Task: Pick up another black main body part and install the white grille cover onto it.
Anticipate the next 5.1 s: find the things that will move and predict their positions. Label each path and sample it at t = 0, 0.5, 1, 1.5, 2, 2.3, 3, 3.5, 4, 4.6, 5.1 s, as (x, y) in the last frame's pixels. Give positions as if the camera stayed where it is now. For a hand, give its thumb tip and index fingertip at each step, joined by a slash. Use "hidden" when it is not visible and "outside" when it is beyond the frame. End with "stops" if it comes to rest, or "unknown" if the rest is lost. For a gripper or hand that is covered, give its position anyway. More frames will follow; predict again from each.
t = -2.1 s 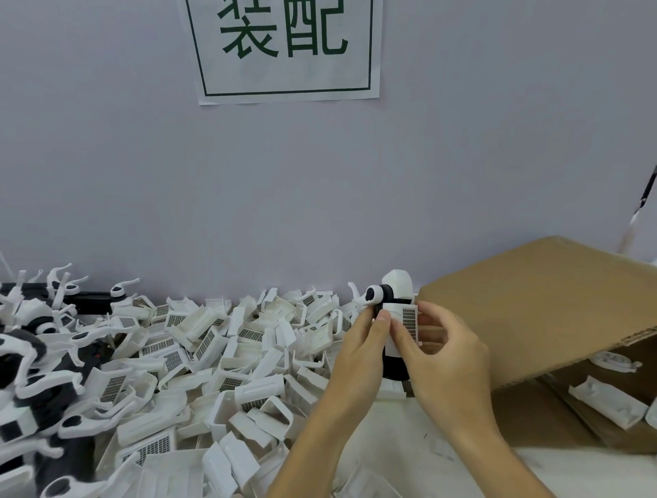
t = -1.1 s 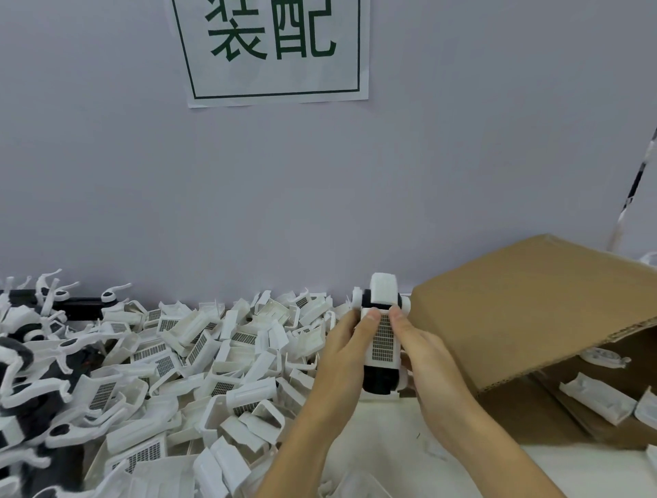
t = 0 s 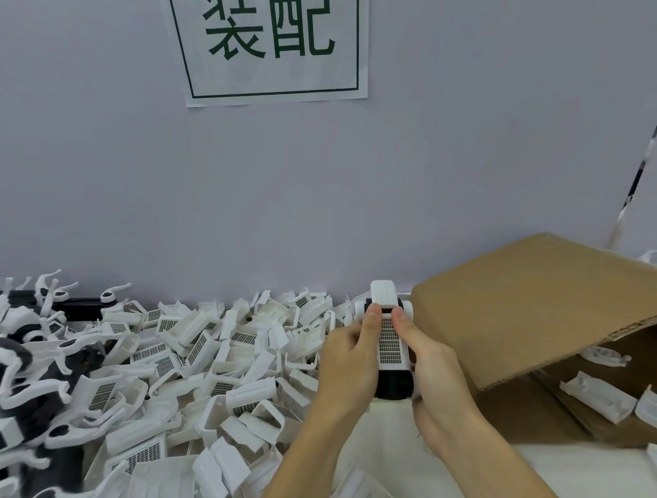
black robot dog body with white legs: (389, 341) (396, 334) (393, 333) (397, 328) (390, 325) (364, 310) (394, 313) (381, 329) (363, 322) (381, 312) (351, 339)
white grille cover: (390, 342) (397, 335) (393, 334) (396, 323) (389, 320) (366, 308) (392, 302) (383, 315) (381, 308) (378, 300) (348, 325)
left hand: (377, 303)/(408, 331) (388, 314)/(412, 332) (381, 311)/(404, 332) (394, 330)/(405, 328) (390, 331)/(400, 325) (371, 311)/(382, 306) (331, 291)/(325, 283) (336, 301)/(357, 305) (310, 293)/(337, 318) (328, 295)/(343, 297) (352, 315)/(337, 302)
right hand: (391, 313)/(369, 316) (403, 308)/(374, 321) (390, 316)/(372, 317) (407, 315)/(380, 316) (398, 315)/(379, 318) (372, 333)/(376, 308) (412, 311)/(407, 309) (411, 311)/(389, 317) (402, 327)/(389, 309) (400, 326)/(407, 304) (383, 344)/(364, 306)

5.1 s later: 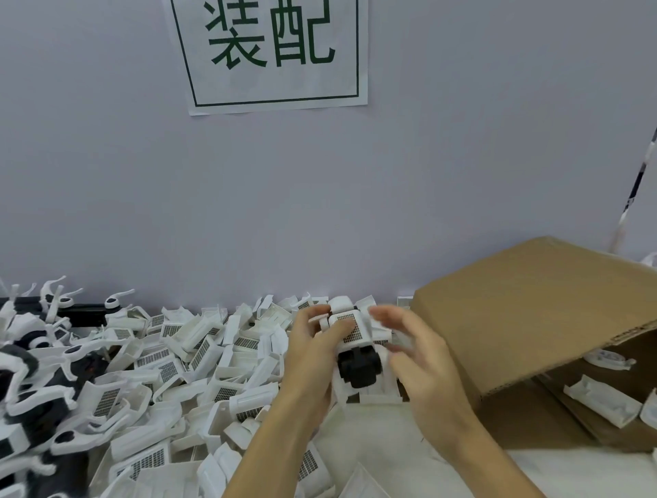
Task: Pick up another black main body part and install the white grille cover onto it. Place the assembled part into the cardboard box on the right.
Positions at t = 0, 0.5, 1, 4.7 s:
black robot dog body with white legs: (353, 344) (370, 338) (391, 324) hidden
white grille cover: (350, 330) (368, 332) (384, 320) hidden
left hand: (354, 320)/(339, 307) (362, 312)/(352, 295) (341, 298)/(345, 288) (253, 286)/(249, 260)
right hand: (385, 349)/(366, 311) (378, 325)/(377, 295) (381, 349)/(383, 306) (420, 338)/(401, 337)

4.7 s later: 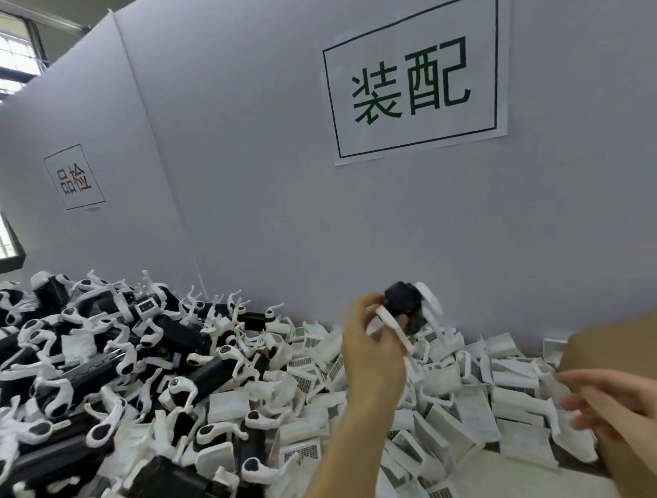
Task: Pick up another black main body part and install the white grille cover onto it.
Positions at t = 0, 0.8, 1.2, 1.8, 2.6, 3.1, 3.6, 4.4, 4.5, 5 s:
black robot dog body with white legs and grille: (402, 305) (542, 371) (488, 368) (513, 376) (548, 398) (549, 395) (457, 366) (488, 379) stops
left hand: (393, 317)/(391, 295) (481, 373)/(505, 379) (486, 350)/(502, 354) (524, 365)/(518, 355) (555, 418)/(564, 397) (554, 416)/(552, 394) (459, 337)/(473, 348) (490, 365)/(506, 369) (493, 364)/(508, 370) (487, 366)/(501, 369)
right hand: (584, 397)/(558, 391) (539, 386)/(561, 368) (483, 424)/(506, 371) (489, 420)/(505, 394) (534, 393)/(550, 354) (540, 390)/(571, 340) (574, 384)/(561, 362) (492, 402)/(491, 375) (495, 405)/(493, 377) (499, 423)/(491, 382)

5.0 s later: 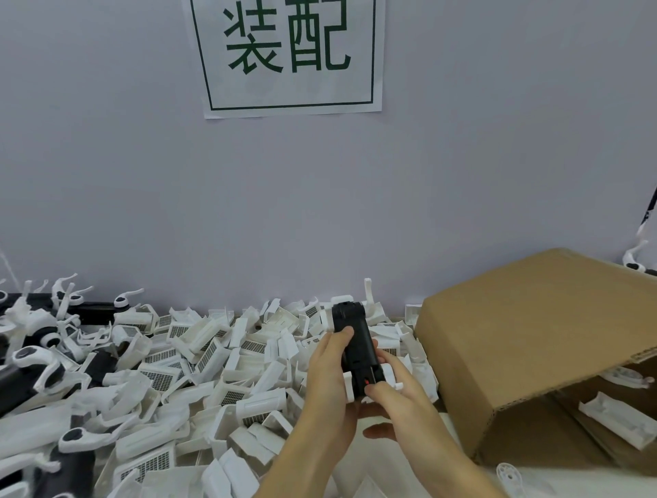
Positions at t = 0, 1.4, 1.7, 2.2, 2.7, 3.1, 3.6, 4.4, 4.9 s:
black robot dog body with white legs and grille: (357, 347) (362, 349) (363, 350) (364, 349) (318, 327) (328, 332) (339, 333) (332, 332) (355, 330)
white grille cover: hidden hidden hidden hidden hidden hidden (423, 345) (416, 362) (413, 373)
left hand: (356, 331)/(368, 333) (360, 331)/(372, 337) (359, 333)/(372, 340) (359, 332)/(373, 338) (313, 323)/(329, 311) (348, 319)/(335, 322) (342, 335)/(347, 326) (326, 321)/(345, 315) (373, 340)/(341, 318)
right hand: (365, 384)/(360, 347) (364, 380)/(363, 349) (364, 379)/(360, 352) (362, 380)/(362, 349) (412, 388)/(390, 361) (402, 401)/(399, 413) (426, 351)/(420, 326) (421, 361)/(418, 336) (413, 378)/(403, 350)

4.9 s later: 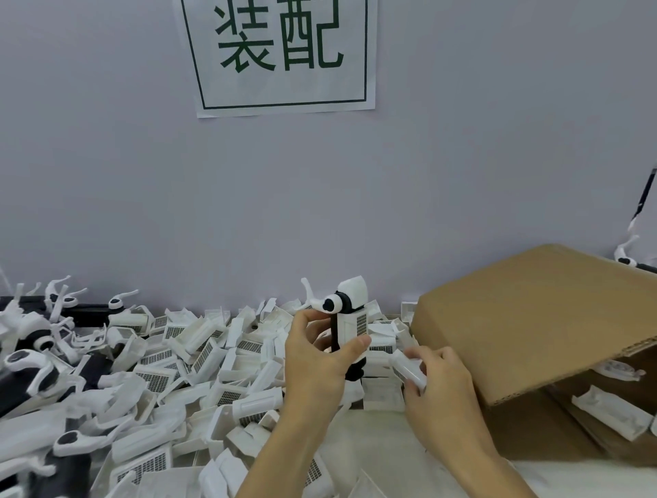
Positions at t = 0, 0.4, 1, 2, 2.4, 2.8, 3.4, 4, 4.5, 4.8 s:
black robot dog body with white legs and grille: (350, 329) (335, 331) (354, 347) (390, 346) (387, 346) (417, 345) (416, 346) (362, 319) (387, 335) (387, 337)
white grille cover: (409, 370) (404, 373) (426, 414) stops
left hand: (368, 338)/(337, 316) (328, 323)/(354, 324) (354, 333)/(378, 359) (401, 348)/(404, 334) (402, 355)/(408, 343) (413, 339)/(400, 337) (400, 341)/(396, 338) (374, 312)/(374, 324) (339, 302)/(353, 291) (339, 307)/(352, 304)
right hand: (409, 375)/(399, 347) (401, 381)/(387, 353) (387, 339)/(384, 301) (420, 324)/(399, 303) (417, 323)/(392, 304) (417, 328)/(405, 304) (413, 329)/(405, 304) (355, 366)/(375, 307) (404, 338)/(397, 330) (400, 340)/(392, 327)

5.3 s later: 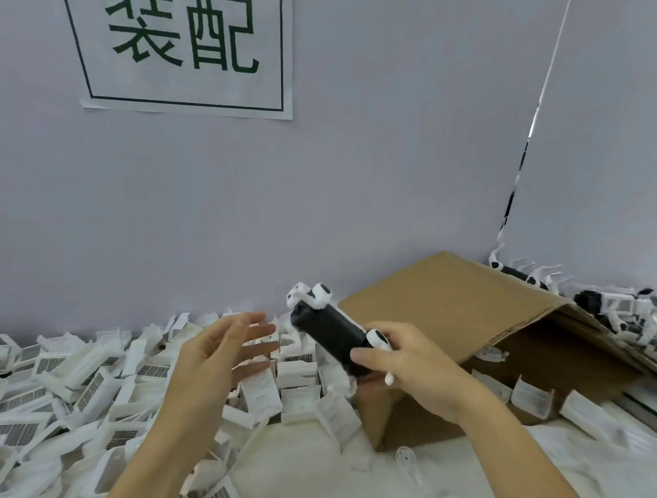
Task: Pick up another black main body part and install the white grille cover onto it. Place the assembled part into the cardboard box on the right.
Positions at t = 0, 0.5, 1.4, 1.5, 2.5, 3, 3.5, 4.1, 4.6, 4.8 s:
black robot dog body with white legs and grille: (332, 329) (486, 249) hidden hidden hidden hidden hidden hidden hidden hidden
black robot dog body with white legs: hidden hidden hidden hidden hidden hidden (159, 279) (281, 370) (307, 347) (316, 339)
left hand: (244, 318)/(266, 319) (230, 334)/(249, 328) (230, 376)/(234, 374) (159, 371)/(161, 361) outside outside (178, 280)/(167, 258) (265, 376)/(298, 347) (287, 349)/(280, 336) (293, 332)/(295, 375)
right hand: (349, 354)/(343, 350) (487, 239)/(472, 233) (303, 390)/(285, 391) (308, 392)/(290, 393) (310, 397)/(292, 401) (313, 405)/(295, 409) (311, 389)/(294, 396) (293, 386)/(303, 334) (298, 367)/(309, 341) (302, 361)/(317, 333)

